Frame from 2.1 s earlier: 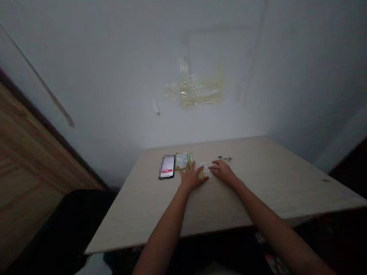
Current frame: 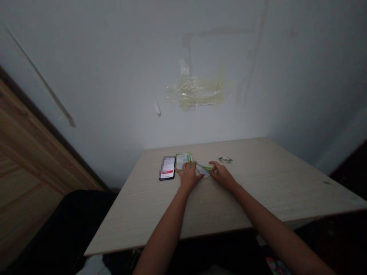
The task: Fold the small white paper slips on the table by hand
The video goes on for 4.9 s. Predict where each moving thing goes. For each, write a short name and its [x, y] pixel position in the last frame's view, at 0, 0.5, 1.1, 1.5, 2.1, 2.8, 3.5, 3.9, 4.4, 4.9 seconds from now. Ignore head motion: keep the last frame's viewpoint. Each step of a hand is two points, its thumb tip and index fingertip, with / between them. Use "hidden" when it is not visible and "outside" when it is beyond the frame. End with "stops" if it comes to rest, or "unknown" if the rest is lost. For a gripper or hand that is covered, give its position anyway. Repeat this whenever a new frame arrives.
left hand: [203, 174]/[196, 162] [203, 175]/[202, 169] [207, 182]/[203, 170] [206, 179]/[201, 170] [203, 174]/[200, 172] [203, 171]/[198, 174] [203, 173]/[203, 169] [206, 174]/[205, 170] stops
right hand: [212, 172]/[209, 164] [215, 173]/[209, 169] [213, 181]/[209, 170] [218, 175]/[212, 169] [216, 170]/[216, 172] [213, 171]/[216, 172] [213, 173]/[210, 169] [211, 174]/[208, 173] stops

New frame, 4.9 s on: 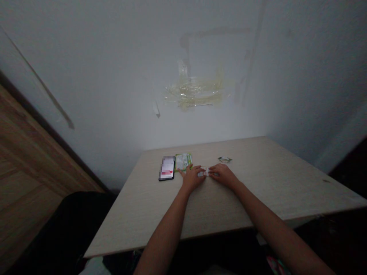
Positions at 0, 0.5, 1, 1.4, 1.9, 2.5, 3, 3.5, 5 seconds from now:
right hand: [210, 175]/[208, 173] [211, 176]/[209, 174] [212, 171]/[210, 169] [208, 169]/[210, 170] stops

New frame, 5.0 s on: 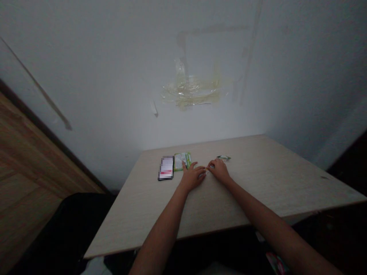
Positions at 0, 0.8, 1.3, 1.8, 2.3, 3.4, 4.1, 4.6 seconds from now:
right hand: [207, 166]/[209, 167] [211, 170]/[208, 170] [209, 172]/[205, 171] [210, 172]/[205, 171] [211, 172]/[205, 172] stops

